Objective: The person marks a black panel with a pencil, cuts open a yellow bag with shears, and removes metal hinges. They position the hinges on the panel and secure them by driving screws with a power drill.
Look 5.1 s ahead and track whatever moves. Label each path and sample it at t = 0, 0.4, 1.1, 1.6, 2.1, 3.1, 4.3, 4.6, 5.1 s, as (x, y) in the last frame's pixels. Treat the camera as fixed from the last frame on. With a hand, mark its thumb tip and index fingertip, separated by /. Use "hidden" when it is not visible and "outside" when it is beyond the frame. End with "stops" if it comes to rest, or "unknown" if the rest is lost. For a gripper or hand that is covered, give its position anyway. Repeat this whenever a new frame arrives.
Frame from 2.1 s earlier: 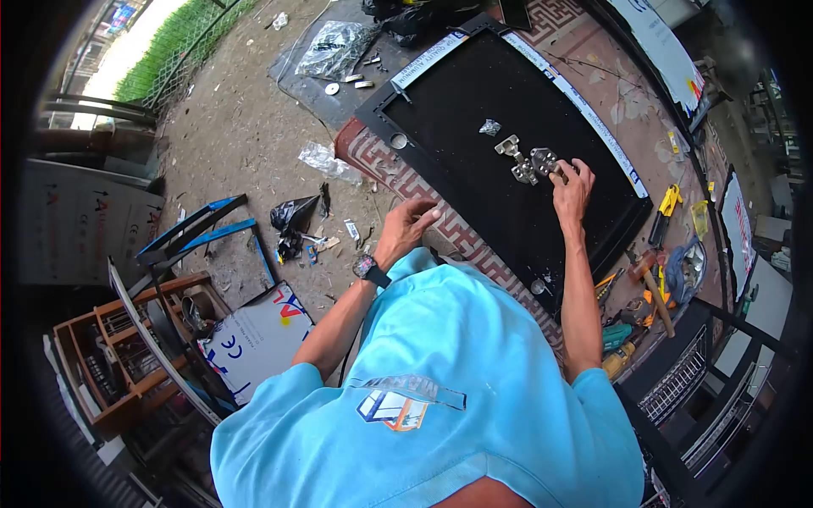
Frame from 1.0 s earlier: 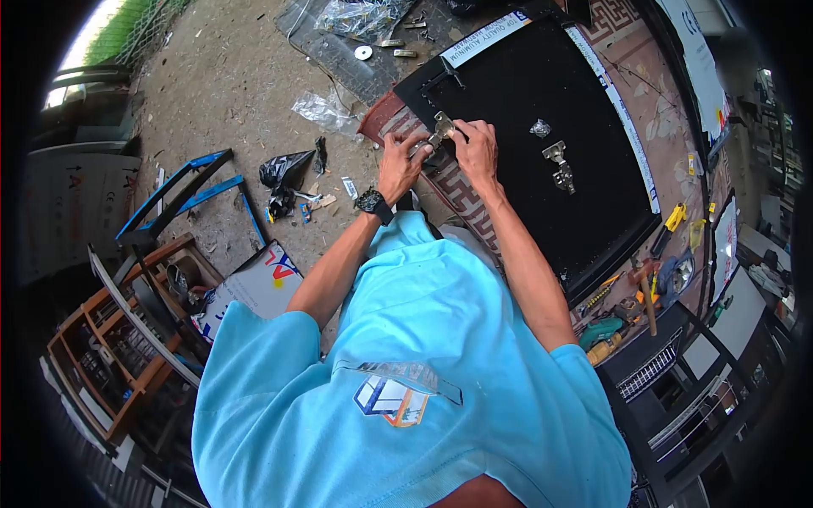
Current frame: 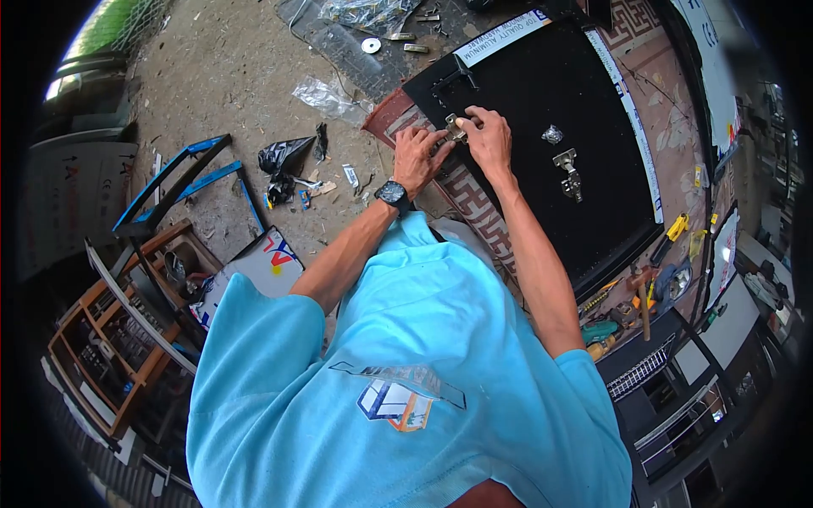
left hand: (450, 146)/(444, 131) (449, 146)/(444, 134) (455, 146)/(448, 114) (451, 147)/(449, 127) (444, 155)/(439, 133) (451, 149)/(444, 135) (450, 138)/(440, 123) (449, 134)/(432, 115) (432, 184)/(415, 158)
right hand: (459, 121)/(464, 119) (449, 120)/(463, 119) (471, 141)/(478, 134) (466, 145)/(469, 132) (474, 153)/(485, 140) (472, 156)/(489, 144) (587, 280)/(595, 276) (629, 332)/(633, 328) (645, 308)/(654, 291)

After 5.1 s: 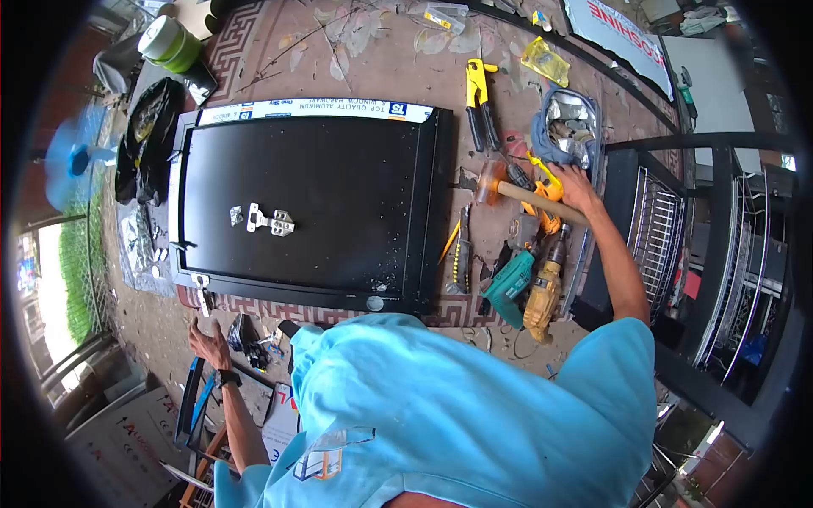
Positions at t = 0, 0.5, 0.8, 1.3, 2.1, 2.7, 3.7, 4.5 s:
yellow cordless drill: (545, 197) (541, 195) (565, 191) (572, 147) (403, 285) (322, 359) (280, 353) (289, 345)
left hand: (213, 322)/(194, 318) (222, 328)/(201, 324) (222, 333)/(201, 330) (217, 330)/(199, 327) (179, 292)/(179, 290) (165, 238)/(163, 233) (163, 237)/(163, 237) (157, 234)/(160, 226)
right hand: (566, 190)/(553, 162) (559, 195)/(539, 166) (593, 195)/(581, 168) (572, 169)/(574, 125) (392, 321)/(389, 279) (309, 361)/(310, 341) (279, 370)/(277, 348) (283, 364)/(280, 341)

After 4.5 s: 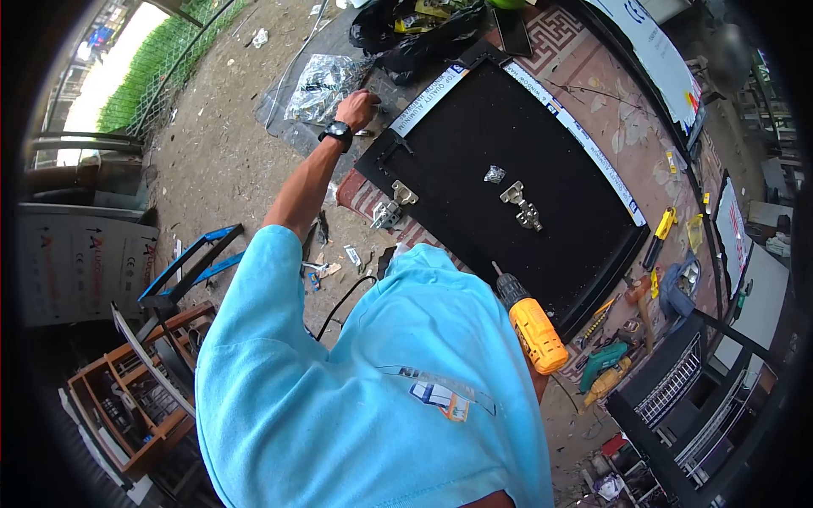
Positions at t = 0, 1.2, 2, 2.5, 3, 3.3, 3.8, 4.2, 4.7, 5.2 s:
yellow cordless drill: (533, 329) (524, 349) (481, 322) (484, 304) (477, 303) (478, 302) (475, 298) (480, 292) (481, 283) (456, 255)
small metal screw: hidden (439, 293) (436, 200) (439, 196) (431, 200) (432, 200) (432, 201) (436, 199) (436, 195) (409, 192)
left hand: (368, 106)/(376, 102) (429, 285)/(441, 287) (425, 202)/(450, 201) (400, 213)/(387, 197) (403, 210)/(394, 197) stops
right hand: (508, 341)/(520, 320) (508, 357)/(516, 332) (462, 317)/(477, 291) (471, 302)/(489, 272) (466, 299)/(480, 267) (468, 299)/(481, 265) (467, 296)/(481, 264) (473, 291)/(486, 258) (473, 284)/(485, 248) (448, 268)/(459, 221)

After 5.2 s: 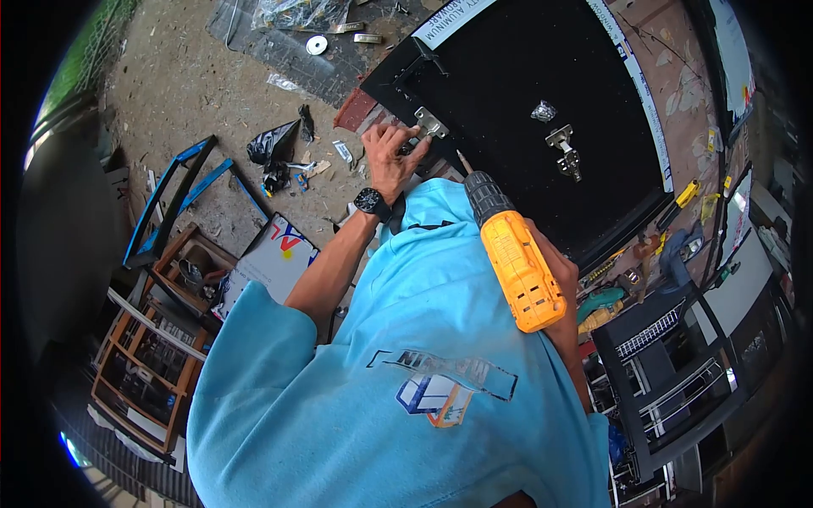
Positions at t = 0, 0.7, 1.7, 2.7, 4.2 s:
yellow cordless drill: (516, 257) (458, 177) stops
right hand: (503, 266)/(526, 213) (455, 196)/(469, 138) (448, 196)/(466, 131) stops

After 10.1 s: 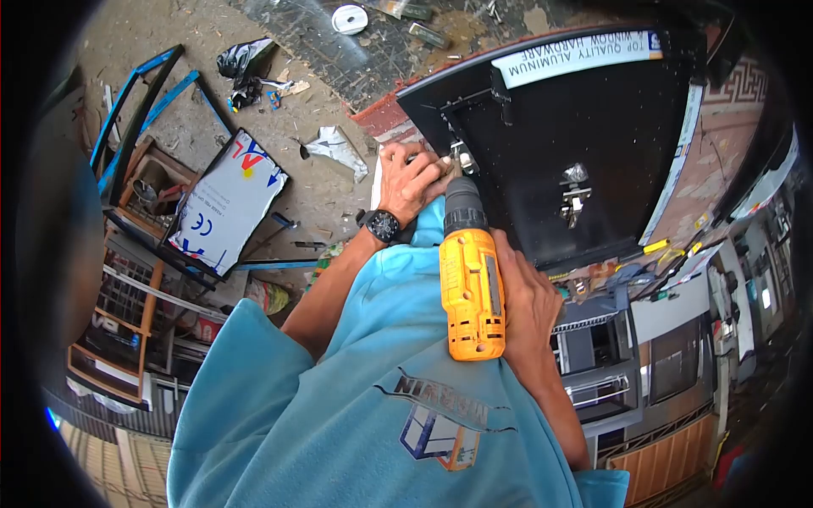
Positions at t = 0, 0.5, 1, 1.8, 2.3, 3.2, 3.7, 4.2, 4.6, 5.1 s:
silver metal cabinet hinge: (457, 159) (458, 157) (459, 159) (461, 215) (470, 225) (454, 214) (452, 207) (458, 192) (459, 189) (466, 230)
yellow cordless drill: (471, 278) (470, 276) (470, 271) (510, 288) (531, 275) (523, 253) (493, 265) (464, 277) (479, 279) (522, 325)
left hand: (448, 178)/(443, 168) (446, 174)/(443, 169) (444, 174)/(447, 164) (450, 175)/(446, 161) (457, 184)/(460, 139) (448, 183)/(454, 145) (452, 182)/(456, 147) (442, 177)/(454, 146) (437, 174)/(454, 144) (440, 68)/(453, 53)
right hand: (486, 284)/(503, 227) (481, 285)/(501, 225) (497, 273)/(505, 217) (505, 311)/(527, 282) (505, 295)/(519, 268) (494, 277)/(509, 243) (475, 281)/(509, 244) (457, 288)/(509, 239) (464, 294)/(519, 241) (495, 332)/(546, 305)

